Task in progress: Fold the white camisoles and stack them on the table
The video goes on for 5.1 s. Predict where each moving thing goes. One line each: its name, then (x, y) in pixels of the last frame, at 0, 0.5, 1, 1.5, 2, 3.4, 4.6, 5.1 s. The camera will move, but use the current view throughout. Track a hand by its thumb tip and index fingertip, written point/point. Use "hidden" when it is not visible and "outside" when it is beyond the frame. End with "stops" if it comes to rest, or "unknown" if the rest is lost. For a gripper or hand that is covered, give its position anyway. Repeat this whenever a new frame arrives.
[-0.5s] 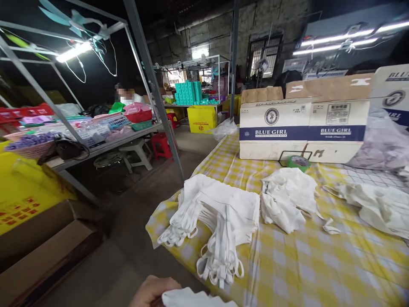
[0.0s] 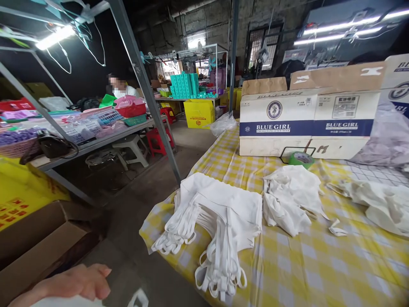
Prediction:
white camisole: hidden (207, 236) (222, 201) (225, 197) stops
white camisole: (286, 215) (286, 215) (286, 215) (275, 206) (352, 241) (338, 270) outside hidden

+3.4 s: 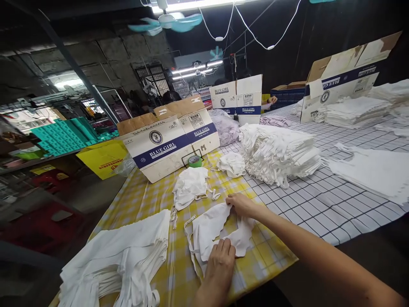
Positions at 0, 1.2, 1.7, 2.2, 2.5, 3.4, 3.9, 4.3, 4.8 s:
white camisole: (216, 229) (211, 221) (161, 276) (250, 288) (234, 258) (226, 225) (226, 225) (218, 228) (219, 228)
left hand: (231, 253)/(234, 255) (162, 255)/(162, 258) unknown
right hand: (234, 205)/(230, 207) (261, 166)/(257, 167) (349, 146)/(307, 159) (286, 226)/(274, 199) (253, 217)/(250, 208) (244, 195)/(240, 190) (257, 220)/(252, 210) (282, 298)/(281, 284) outside

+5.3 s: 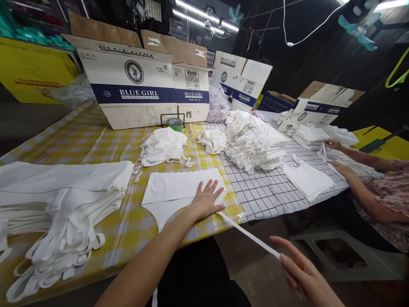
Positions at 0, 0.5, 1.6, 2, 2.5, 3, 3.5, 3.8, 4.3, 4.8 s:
left hand: (224, 207)/(224, 188) (225, 201)/(227, 188) (229, 208)/(226, 215) (219, 203)/(213, 210) (203, 195)/(204, 194) stops
right hand: (281, 254)/(274, 255) (281, 215)/(273, 217) (230, 215)/(234, 220) (222, 209)/(217, 207) (214, 188)/(213, 191) (210, 188)/(209, 190) (205, 189)/(203, 191) (206, 188)/(205, 192) (206, 187)/(204, 191) (208, 194)/(209, 194)

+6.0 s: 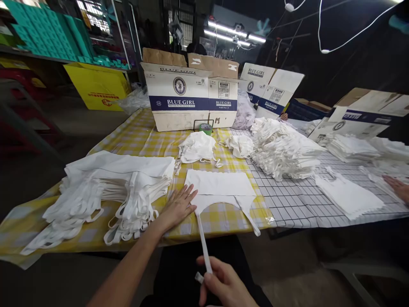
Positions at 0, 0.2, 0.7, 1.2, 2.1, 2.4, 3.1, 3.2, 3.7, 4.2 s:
right hand: (207, 271)/(199, 260) (226, 280)/(214, 263) (216, 214)/(208, 217) (211, 187)/(209, 201) (213, 189)/(208, 190) (213, 187)/(212, 192) stops

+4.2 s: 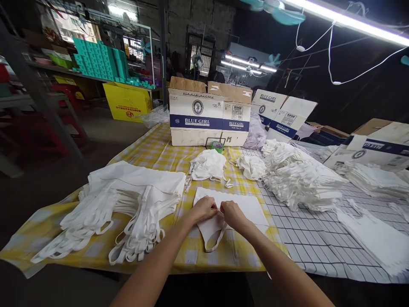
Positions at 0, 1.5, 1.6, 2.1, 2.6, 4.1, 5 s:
white camisole: (231, 209) (231, 209) (229, 209) (242, 193) (241, 217) (133, 177) (142, 177)
left hand: (216, 211)/(218, 213) (202, 190)/(196, 186) (202, 190)/(197, 188) (210, 174)/(202, 175) (185, 229)/(206, 221) unknown
right hand: (226, 212)/(223, 213) (261, 208)/(260, 204) (260, 199)/(261, 199) (265, 188)/(263, 187) (278, 235)/(274, 236) (185, 170)/(186, 180) (159, 194)/(159, 177)

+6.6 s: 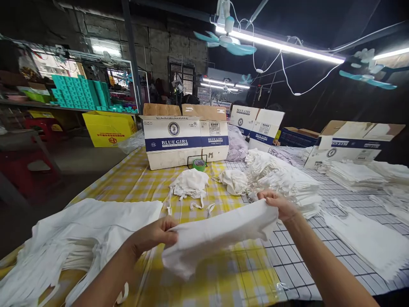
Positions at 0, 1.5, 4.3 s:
white camisole: (220, 235) (216, 251) (229, 292)
left hand: (179, 238)/(174, 244) (222, 280)/(221, 284) (155, 261)/(142, 262)
right hand: (266, 197)/(266, 203) (221, 273)/(217, 286) (277, 239)/(279, 246)

